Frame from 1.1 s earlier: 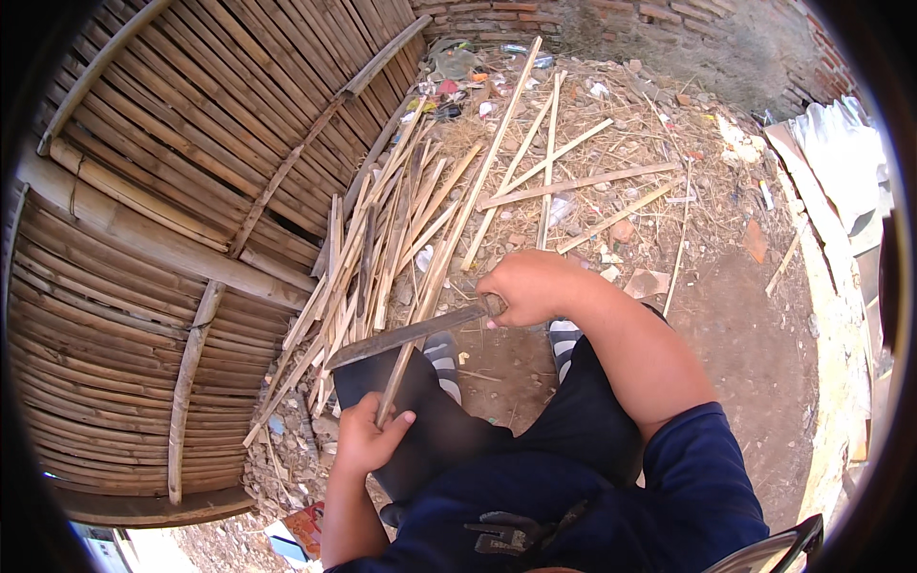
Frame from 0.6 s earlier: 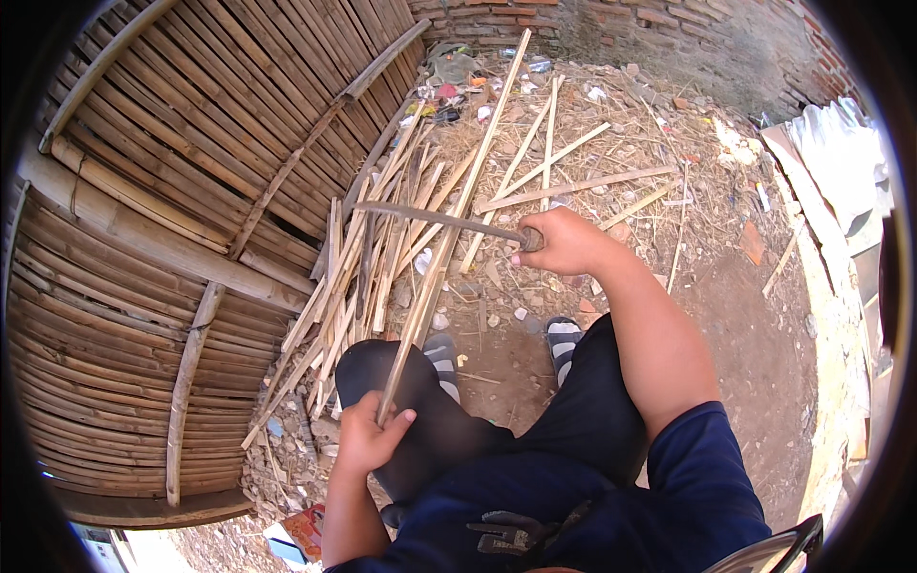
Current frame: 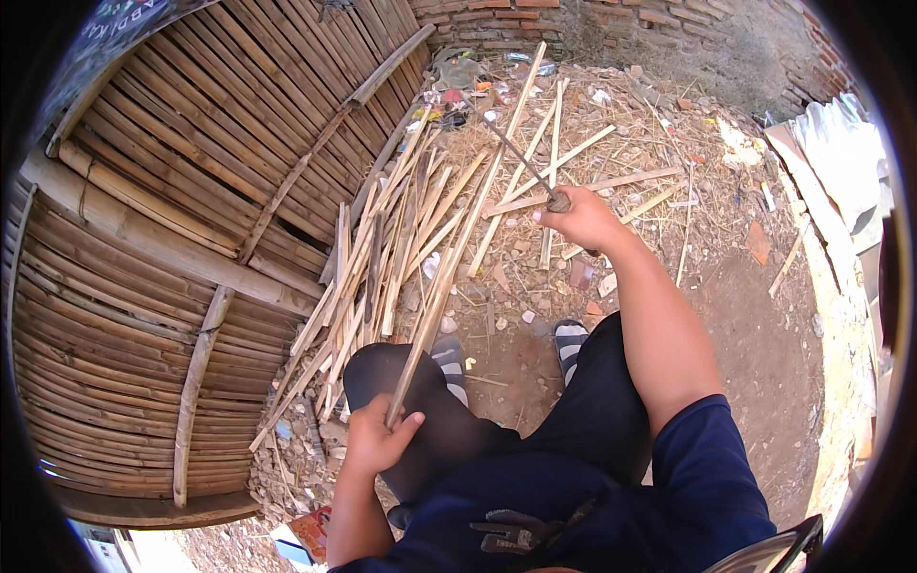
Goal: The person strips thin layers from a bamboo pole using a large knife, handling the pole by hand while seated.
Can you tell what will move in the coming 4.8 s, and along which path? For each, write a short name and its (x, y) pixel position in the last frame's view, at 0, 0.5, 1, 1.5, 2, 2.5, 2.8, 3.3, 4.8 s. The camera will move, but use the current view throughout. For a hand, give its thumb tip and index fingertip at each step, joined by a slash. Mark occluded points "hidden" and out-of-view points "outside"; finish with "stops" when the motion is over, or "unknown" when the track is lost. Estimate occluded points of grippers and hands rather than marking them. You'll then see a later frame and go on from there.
large machete knife: (524, 162) (444, 227) (416, 338) (445, 244) (490, 170) (462, 210) (447, 246) (486, 174) (464, 214)
long pale bamboo strip: (466, 236) (452, 236) (464, 236) (445, 231) (456, 230) (457, 233) (461, 236) (469, 241) (462, 237)
right hand: (533, 218)/(550, 206) (514, 263)/(518, 236) (495, 329)/(490, 299) (516, 280)/(520, 251) (534, 226)/(546, 206) (522, 254)/(529, 224) (520, 282)/(520, 253) (530, 233)/(543, 212) (528, 264)/(532, 236)

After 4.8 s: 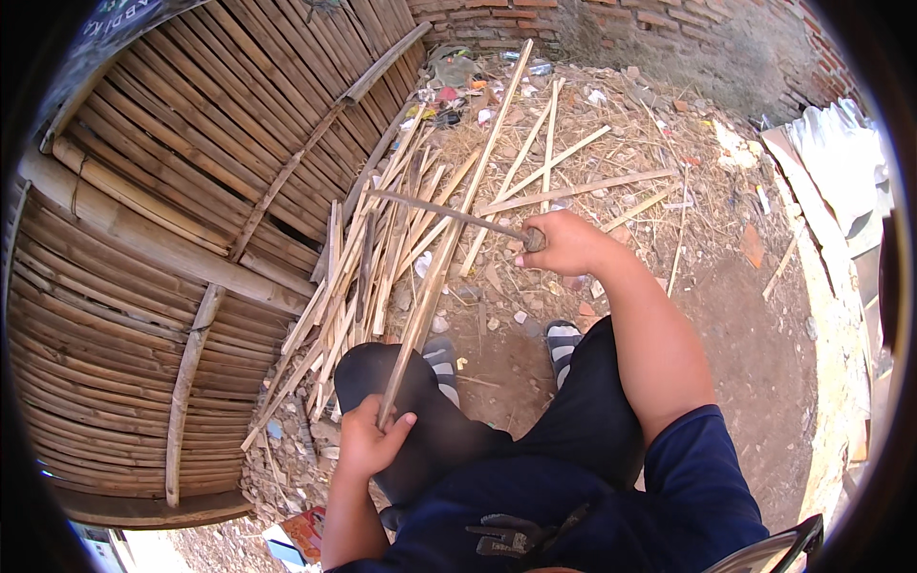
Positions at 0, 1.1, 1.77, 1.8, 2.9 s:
large machete knife: (456, 213) (419, 308) (416, 330) (419, 305) (427, 275)
right hand: (520, 264)/(524, 236) (501, 316)/(496, 289) (496, 319)/(496, 293) (500, 311)/(500, 285) (502, 300)/(510, 274)

